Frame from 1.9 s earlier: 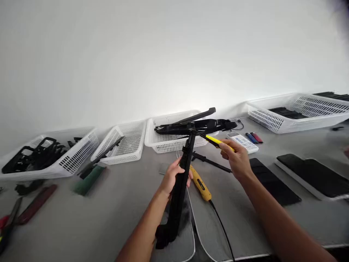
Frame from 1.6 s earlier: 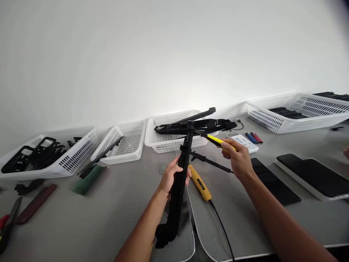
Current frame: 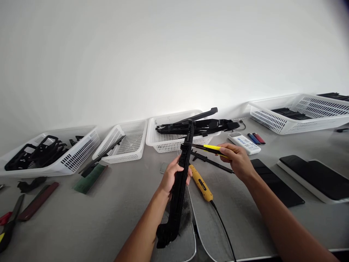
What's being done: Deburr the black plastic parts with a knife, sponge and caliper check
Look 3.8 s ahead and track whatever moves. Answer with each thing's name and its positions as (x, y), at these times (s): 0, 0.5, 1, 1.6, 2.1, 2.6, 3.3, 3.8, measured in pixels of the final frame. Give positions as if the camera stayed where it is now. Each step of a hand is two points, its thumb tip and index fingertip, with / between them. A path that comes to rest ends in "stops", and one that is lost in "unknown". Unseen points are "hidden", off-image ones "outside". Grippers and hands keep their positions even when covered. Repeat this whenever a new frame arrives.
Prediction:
yellow utility knife: (211, 148) (209, 149) (210, 148) (209, 150) (211, 147) (214, 147) (216, 142) (217, 141)
right hand: (218, 147)/(217, 150) (215, 150)/(213, 152) (215, 148)/(215, 151) (214, 150)/(213, 152) (216, 147)/(216, 150) (219, 146)/(219, 149) (222, 143)/(221, 145) (222, 142)/(221, 144)

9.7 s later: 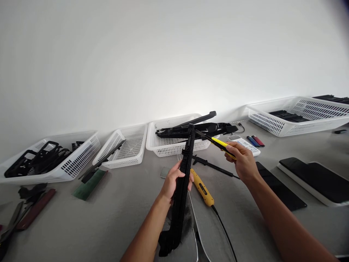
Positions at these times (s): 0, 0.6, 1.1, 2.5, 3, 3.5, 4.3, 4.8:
long black plastic part: (181, 191) (181, 191) (182, 192) (180, 191) (183, 177) stops
yellow utility knife: (218, 143) (218, 143) (213, 149) (208, 160) (209, 151) (207, 159) (206, 159) (210, 151)
left hand: (185, 173)/(190, 162) (185, 173)/(189, 163) (185, 173)/(190, 163) (184, 171)/(187, 165) (186, 171)/(188, 171) (182, 169)/(186, 166) stops
right hand: (224, 145)/(223, 148) (224, 146)/(223, 148) (220, 148)/(220, 152) (213, 159)/(211, 160) (213, 153)/(211, 152) (212, 157)/(210, 161) (211, 157)/(208, 160) (215, 151)/(213, 152)

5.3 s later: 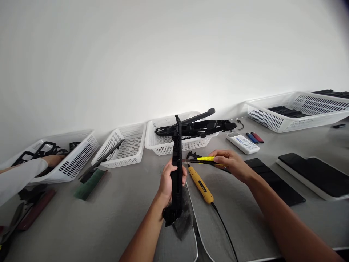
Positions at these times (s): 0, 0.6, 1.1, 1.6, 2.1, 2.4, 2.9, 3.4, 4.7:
long black plastic part: (177, 173) (174, 172) (175, 173) (172, 171) (170, 170) (171, 170) (172, 170) (174, 171) (171, 169)
yellow utility knife: (206, 159) (205, 158) (202, 160) (199, 170) (200, 169) (200, 169) (199, 166) (198, 168) (201, 176)
left hand: (178, 165)/(181, 164) (168, 155)/(181, 166) (168, 155)/(181, 163) (164, 153)/(176, 159) (163, 153)/(173, 158) (164, 153)/(175, 158) (164, 154)/(177, 158) (165, 154)/(179, 163) (164, 153)/(174, 155)
right hand: (211, 158)/(209, 161) (210, 158)/(209, 161) (207, 160)/(205, 162) (205, 173)/(202, 170) (206, 168)/(203, 171) (205, 168)/(202, 172) (204, 165)/(201, 167) (203, 168)/(200, 168) (206, 171)/(205, 176)

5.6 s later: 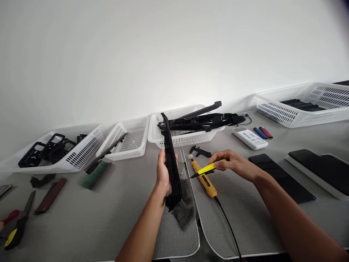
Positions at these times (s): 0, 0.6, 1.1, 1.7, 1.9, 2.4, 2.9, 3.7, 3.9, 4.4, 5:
long black plastic part: (171, 162) (170, 162) (170, 162) (174, 134) (173, 133) (172, 130) (173, 126) (175, 129) (175, 129) (175, 128) (177, 130)
yellow utility knife: (206, 170) (206, 172) (205, 172) (207, 151) (206, 151) (208, 150) (209, 149) (206, 158) (206, 158) (205, 157) (201, 159)
left hand: (164, 146)/(175, 152) (164, 146)/(173, 149) (162, 147)/(173, 151) (178, 149)/(188, 155) (180, 151)/(183, 155) (175, 149)/(177, 155) (177, 151)/(173, 164) (168, 151)/(166, 163) (168, 151)/(167, 163) (168, 150)/(166, 164) (171, 151)/(179, 154)
right hand: (211, 165)/(209, 169) (213, 169)/(210, 171) (213, 172)/(210, 170) (212, 152)/(210, 151) (212, 153)/(210, 152) (214, 150)/(213, 152) (214, 146)/(213, 151) (213, 159)/(206, 161) (213, 159)/(206, 161) (213, 157)/(206, 159) (206, 162)/(199, 159)

